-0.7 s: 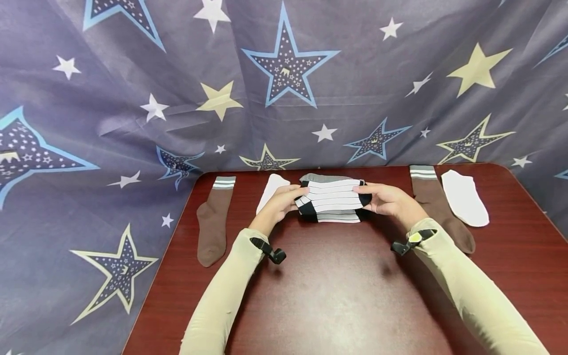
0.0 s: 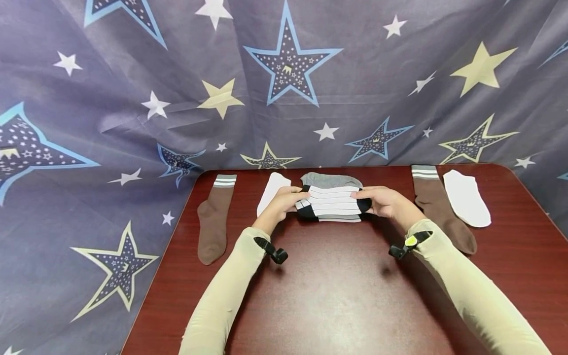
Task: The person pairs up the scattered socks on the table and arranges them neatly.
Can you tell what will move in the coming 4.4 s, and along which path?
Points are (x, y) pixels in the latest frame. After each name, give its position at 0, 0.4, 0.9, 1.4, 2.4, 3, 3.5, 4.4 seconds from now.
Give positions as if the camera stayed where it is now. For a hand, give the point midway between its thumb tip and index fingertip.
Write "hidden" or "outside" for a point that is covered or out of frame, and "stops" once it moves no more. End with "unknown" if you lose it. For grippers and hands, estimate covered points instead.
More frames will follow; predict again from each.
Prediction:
left hand: (302, 194) (304, 196) (304, 198) (302, 200) (299, 199) (298, 201) stops
right hand: (344, 194) (345, 198) (346, 201) (346, 202) (352, 203) stops

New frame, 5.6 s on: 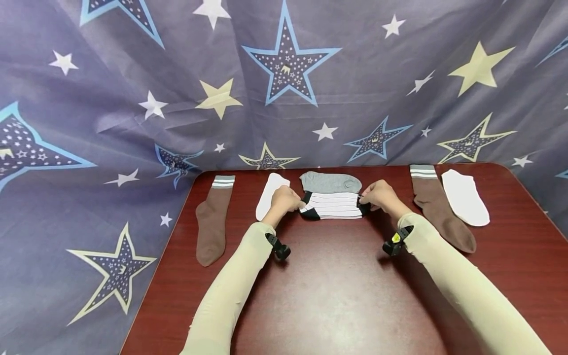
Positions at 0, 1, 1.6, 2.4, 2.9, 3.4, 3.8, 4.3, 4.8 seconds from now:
plain white ankle sock: (269, 194) (269, 194) (269, 194) (277, 204) (279, 201) (285, 202) (284, 201) (287, 200) (297, 197)
left hand: (295, 203) (253, 192) (253, 200) (265, 204) (268, 200) (275, 201) (279, 195) (271, 186) (271, 183)
right hand: (353, 200) (289, 193) (281, 200) (279, 203) (280, 201) (283, 200) (282, 203) (288, 213) (308, 200)

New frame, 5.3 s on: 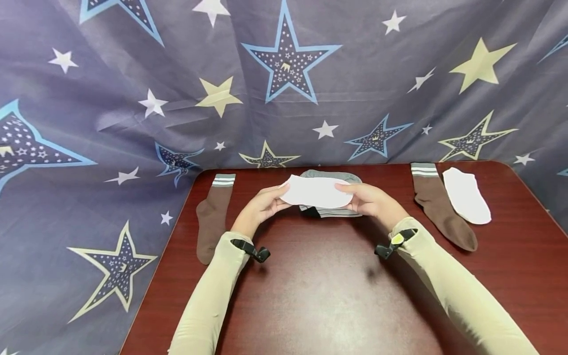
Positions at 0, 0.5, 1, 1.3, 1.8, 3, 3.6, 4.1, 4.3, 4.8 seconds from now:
plain white ankle sock: (317, 192) (325, 195) (330, 199) (332, 203) (331, 216) (333, 229) (332, 230) (330, 226) stops
left hand: (283, 186) (291, 192) (296, 195) (296, 200) (297, 214) (300, 227) (299, 226) (298, 221) stops
right hand: (326, 186) (336, 189) (343, 194) (346, 196) (347, 208) (349, 218) (349, 220) (347, 217) (347, 216) (349, 212)

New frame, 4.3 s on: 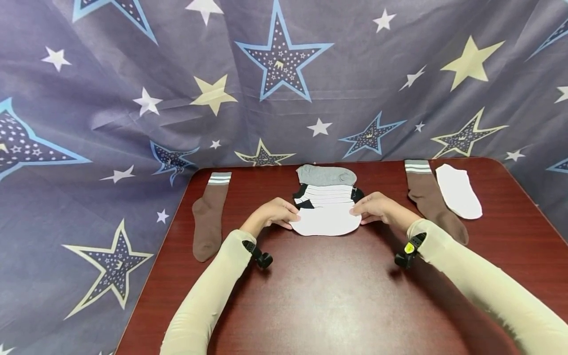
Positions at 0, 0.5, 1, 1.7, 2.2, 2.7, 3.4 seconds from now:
left hand: (293, 217) (294, 217) (294, 218) (294, 220) (294, 220) (294, 219) (313, 190)
right hand: (342, 212) (343, 209) (348, 212) (348, 214) (348, 214) (348, 214) (364, 196)

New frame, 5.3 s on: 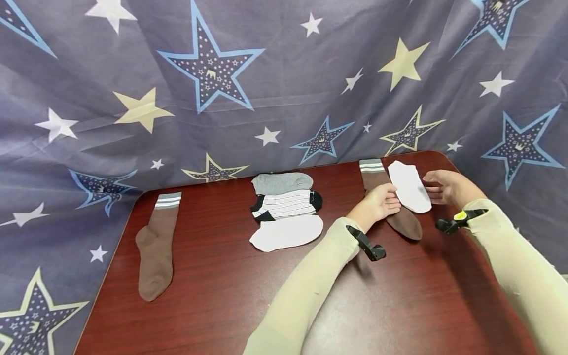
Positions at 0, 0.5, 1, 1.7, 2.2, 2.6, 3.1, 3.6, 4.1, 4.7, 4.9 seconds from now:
plain white ankle sock: (409, 186) (408, 184) (407, 182) (404, 188) (394, 187) (382, 185) (362, 176) (345, 170) (328, 168) (313, 174) (303, 177)
left hand: (389, 193) (390, 194) (392, 191) (391, 190) (378, 181) (366, 171) (341, 163) (318, 164) (294, 162) (278, 171) (268, 173)

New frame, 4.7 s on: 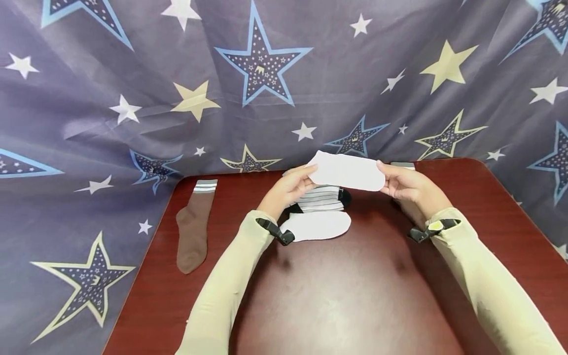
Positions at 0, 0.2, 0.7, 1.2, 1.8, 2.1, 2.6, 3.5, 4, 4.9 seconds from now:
plain white ankle sock: (346, 172) (336, 173) (317, 186) (317, 205) (312, 214) (312, 218) (316, 222) stops
left hand: (311, 167) (302, 168) (284, 180) (284, 204) (281, 210) (281, 214) (282, 220) stops
right hand: (365, 166) (355, 166) (334, 177) (333, 192) (328, 204) (328, 208) (330, 211) stops

